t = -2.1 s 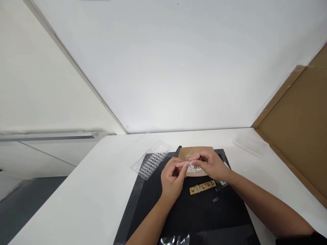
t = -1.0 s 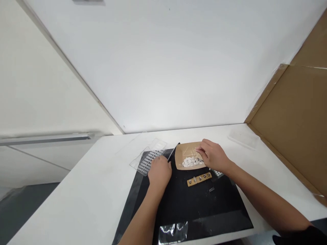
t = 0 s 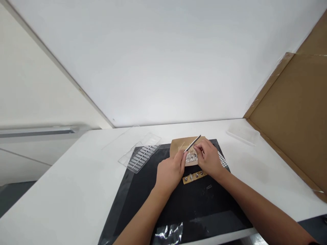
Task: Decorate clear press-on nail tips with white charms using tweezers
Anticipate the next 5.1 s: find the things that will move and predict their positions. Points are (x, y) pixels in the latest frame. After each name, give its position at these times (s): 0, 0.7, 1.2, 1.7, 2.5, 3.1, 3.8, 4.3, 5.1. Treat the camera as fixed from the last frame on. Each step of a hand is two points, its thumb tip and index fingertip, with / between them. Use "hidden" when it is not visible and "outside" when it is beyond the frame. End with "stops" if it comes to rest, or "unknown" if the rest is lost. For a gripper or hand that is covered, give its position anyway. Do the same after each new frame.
black nail file: (188, 149) (187, 149) (187, 149) (186, 149) (186, 148) (185, 149) (186, 149) (186, 149) (164, 148)
clear press-on nail tip: (194, 146) (192, 144) (190, 145) (190, 145) (189, 146) (187, 150) (190, 145) (188, 148) (192, 154)
left hand: (184, 155)/(182, 157) (183, 156)/(181, 160) (182, 155)/(180, 161) (183, 156)/(181, 161) (183, 155)/(181, 159) (182, 155)/(180, 160) (182, 155)/(180, 160) (182, 155)/(179, 160) (164, 150)/(161, 158)
right hand: (196, 146)/(197, 152) (194, 145)/(195, 152) (191, 146)/(194, 153) (192, 145)/(195, 152) (191, 146)/(193, 153) (192, 146)/(193, 152) (192, 145)/(194, 151) (190, 147)/(193, 153) (194, 153)/(198, 158)

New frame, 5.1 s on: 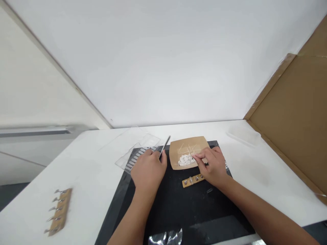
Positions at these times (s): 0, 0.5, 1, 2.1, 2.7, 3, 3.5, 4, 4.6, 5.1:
clear press-on nail tip: (193, 156) (189, 159) (191, 165) (189, 165) (181, 163) (191, 180) stops
left hand: (163, 152)/(160, 160) (185, 157)/(187, 157) (191, 162)/(191, 162) (186, 162)/(181, 161) (181, 164)/(178, 170) (187, 174)/(185, 172) (192, 178)/(188, 174) (194, 183)/(189, 178) (185, 179)/(191, 177) (185, 177)/(190, 175)
right hand: (195, 155)/(198, 160) (193, 159)/(197, 165) (193, 165)/(198, 173) (185, 176)/(190, 169) (184, 186)/(187, 175) (196, 179)/(197, 168) (198, 187)/(198, 177) stops

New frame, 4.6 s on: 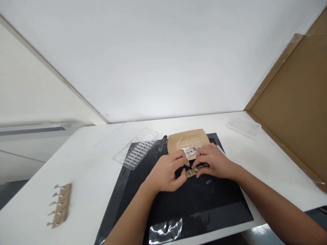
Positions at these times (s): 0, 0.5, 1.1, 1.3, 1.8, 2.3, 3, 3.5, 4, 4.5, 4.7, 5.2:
black nail file: (162, 146) (162, 146) (162, 146) (162, 146) (162, 146) (162, 146) (162, 146) (162, 146) (162, 146) (158, 145) (159, 145) (167, 138)
clear press-on nail tip: (208, 182) (208, 182) (208, 182) (208, 182) (208, 182) (208, 182) (205, 177) (202, 173) (204, 149) (203, 149) stops
left hand: (183, 171)/(189, 169) (183, 169)/(189, 168) (184, 169)/(189, 167) (184, 169)/(189, 168) (184, 168)/(188, 167) (182, 167)/(187, 166) (179, 159)/(180, 161) (173, 150)/(173, 152) (161, 154)/(159, 159) (161, 153)/(158, 157) (160, 153)/(158, 157) (163, 143)/(162, 142)
right hand: (195, 177)/(195, 168) (195, 179)/(196, 169) (195, 173)/(199, 173) (195, 173)/(199, 174) (196, 171)/(198, 175) (196, 178)/(200, 173) (211, 178)/(213, 185) (206, 174)/(206, 177) (208, 147)/(208, 150) (206, 147)/(208, 151) (205, 147)/(207, 151) (204, 147)/(205, 150)

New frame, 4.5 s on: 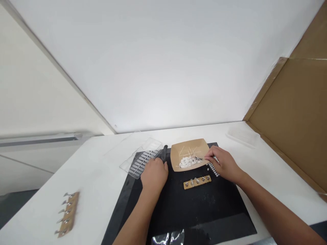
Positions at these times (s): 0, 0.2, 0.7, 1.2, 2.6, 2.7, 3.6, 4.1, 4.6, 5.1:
black nail file: (163, 154) (164, 154) (172, 147) (190, 154) (191, 154) (191, 155) (192, 155) (192, 155) (169, 147) (165, 150)
clear press-on nail tip: (204, 158) (203, 157) (202, 156) (201, 153) (195, 154) (195, 154) (196, 149) (196, 149) (195, 158) (195, 165)
left hand: (164, 162)/(161, 166) (164, 162)/(161, 166) (167, 153)/(166, 152) (187, 159)/(187, 157) (190, 160)/(190, 161) (190, 160)/(191, 162) (190, 160)/(191, 162) (189, 160)/(190, 162) (166, 152)/(165, 156) (163, 155)/(161, 160)
right hand: (207, 156)/(209, 160) (206, 156)/(208, 160) (205, 156)/(206, 159) (203, 153)/(205, 157) (197, 152)/(199, 157) (197, 152)/(199, 157) (198, 150)/(200, 155) (198, 149)/(200, 155) (197, 156)/(202, 162) (197, 163)/(204, 168)

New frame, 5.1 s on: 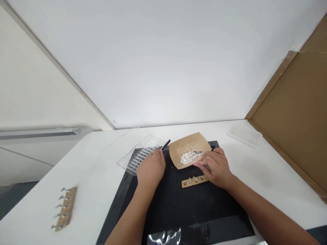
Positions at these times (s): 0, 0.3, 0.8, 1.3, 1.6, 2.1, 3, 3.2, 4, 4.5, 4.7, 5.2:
black nail file: (163, 148) (166, 153) (160, 169) stops
wooden nail stand with metal pegs: (195, 181) (195, 181) (195, 181) (195, 181) (195, 181) (195, 181) (195, 181) (199, 178) stops
clear press-on nail tip: (194, 164) (196, 165) (196, 166) (200, 167) (200, 170) (198, 168) (195, 167) (198, 170) (204, 175) hidden hidden hidden
left hand: (162, 152)/(160, 158) (164, 153)/(160, 158) (195, 165)/(198, 166) (198, 168)/(200, 164) (199, 169)/(197, 164) (199, 168)/(191, 166) (195, 169)/(192, 170) (197, 171)/(197, 173) (202, 176)/(206, 177) (205, 178)/(207, 176) (206, 177)/(206, 173) (206, 176)/(205, 173)
right hand: (196, 162)/(203, 167) (198, 163)/(206, 169) (201, 165)/(204, 172) (201, 169)/(209, 177) (200, 170)/(208, 175) (197, 171)/(198, 164) (208, 171)/(203, 169) (211, 170)/(205, 171) (208, 175)/(212, 172) stops

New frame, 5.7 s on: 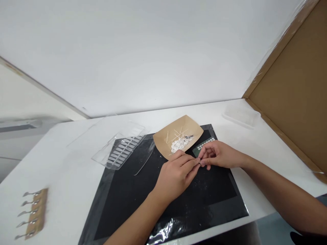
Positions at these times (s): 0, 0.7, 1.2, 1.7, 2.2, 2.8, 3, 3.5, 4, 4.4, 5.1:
wooden nail stand with metal pegs: (197, 165) hidden hidden (193, 166) (192, 163) (192, 164) (192, 164) (194, 169) (193, 171) stops
left hand: (198, 166)/(201, 163) (199, 164)/(199, 167) (199, 163)/(197, 169) (195, 166)/(194, 160) (192, 166)/(189, 164) (192, 166)/(188, 165) (192, 166)/(189, 166) (194, 171)/(191, 169) (193, 172)/(189, 166) stops
right hand: (199, 165)/(201, 161) (196, 166)/(203, 166) (197, 166)/(203, 165) (201, 168)/(199, 162) (200, 163)/(199, 158) (200, 162)/(202, 163) (199, 163)/(202, 163) (199, 175)/(196, 163) (197, 174)/(195, 169) (200, 177)/(198, 166) (200, 178)/(199, 166)

